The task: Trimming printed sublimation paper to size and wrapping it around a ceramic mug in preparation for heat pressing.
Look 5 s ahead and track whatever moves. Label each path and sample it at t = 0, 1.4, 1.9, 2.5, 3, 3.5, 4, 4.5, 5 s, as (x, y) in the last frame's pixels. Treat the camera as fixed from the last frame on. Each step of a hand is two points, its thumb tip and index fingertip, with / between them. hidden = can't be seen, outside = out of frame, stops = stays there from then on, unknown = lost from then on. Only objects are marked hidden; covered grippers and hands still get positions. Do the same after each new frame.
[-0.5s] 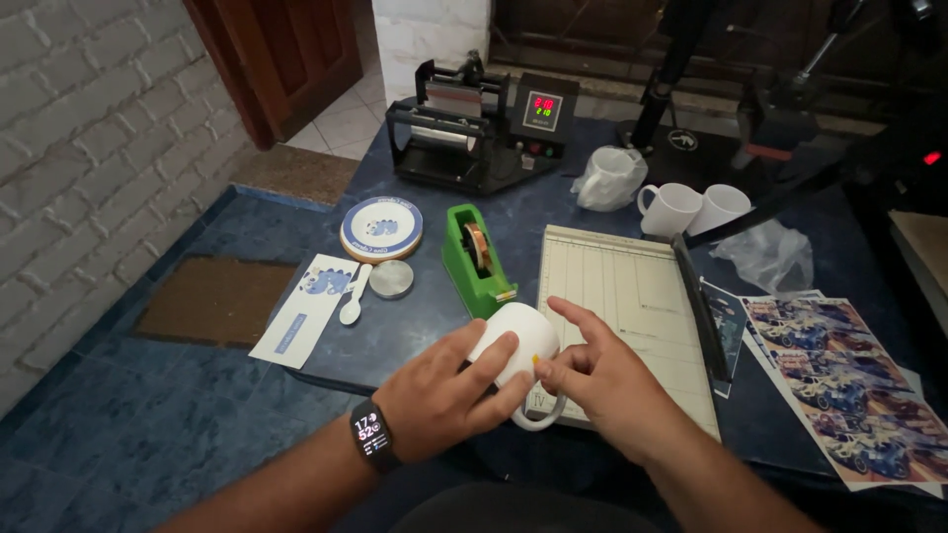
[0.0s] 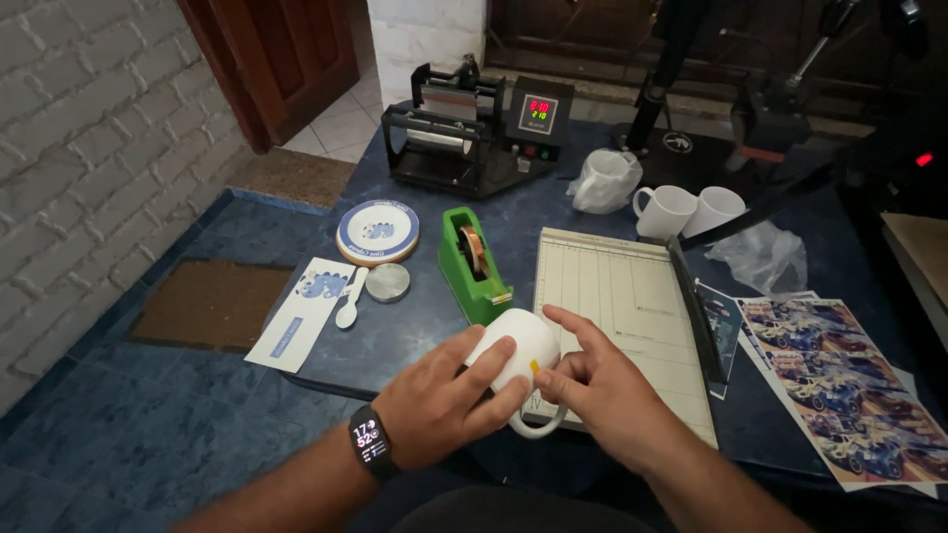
white mug with yellow tape: (515, 354) (523, 371) (530, 382) (554, 403) (568, 399) (565, 383) (575, 372) (602, 323) (589, 300)
left hand: (503, 390)/(524, 383) (512, 419)/(517, 393) (545, 435)/(535, 371) (581, 416)/(537, 316) (581, 364)/(586, 341) (588, 370)/(558, 318) (604, 431)/(566, 303) (502, 364)/(492, 317) (469, 360)/(467, 333)
right hand: (537, 377)/(544, 308) (531, 453)/(529, 374) (556, 454)/(569, 435) (639, 374)/(639, 424) (638, 350)/(641, 403) (644, 344)/(644, 398) (636, 360)/(638, 404) (651, 317)/(652, 353) (630, 301)/(624, 332)

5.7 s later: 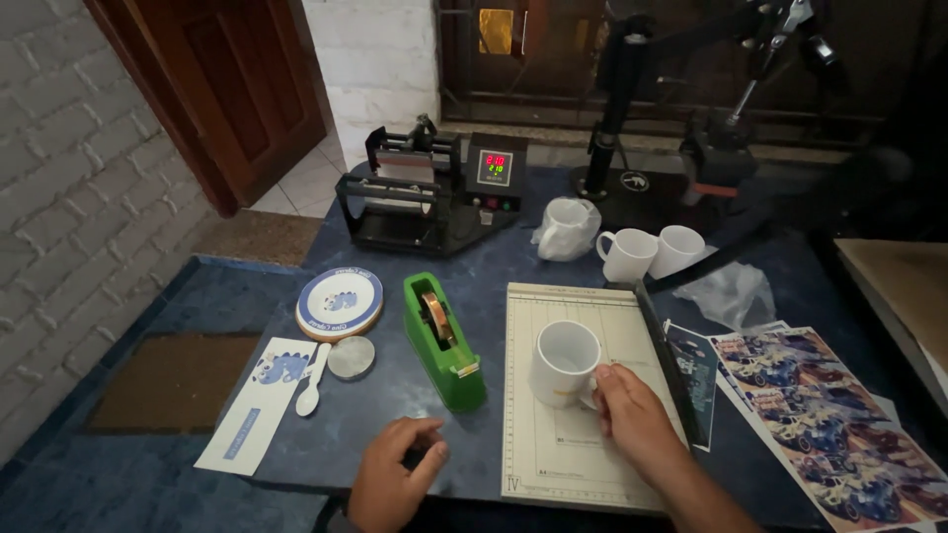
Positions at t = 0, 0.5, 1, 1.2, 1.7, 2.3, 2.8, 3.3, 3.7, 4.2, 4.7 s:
plain white ceramic mug: (566, 228) (566, 228) (559, 223) (562, 230) (530, 209) (506, 501) outside outside outside (710, 444) (554, 405)
clear plastic bag: (563, 234) (563, 234) (553, 227) (555, 234) (521, 215) (514, 486) outside outside outside (411, 448) (360, 425)
left hand: (445, 443)/(444, 427) (437, 428)/(444, 421) (468, 334)/(478, 320) (480, 302)/(486, 293) (487, 275)/(481, 252) (466, 445)/(532, 483) (477, 524)/(528, 514) (488, 522)/(511, 514) (469, 528)/(469, 491) (338, 435)/(354, 437) (433, 453)/(399, 357)
right hand: (601, 367)/(601, 399) (628, 399)/(612, 393) (566, 231)/(568, 219) (569, 243)/(563, 230) (535, 234)/(527, 235) outside/(530, 524) outside outside/(569, 501) outside/(637, 479) (746, 463)/(714, 386) (586, 415)/(566, 374)

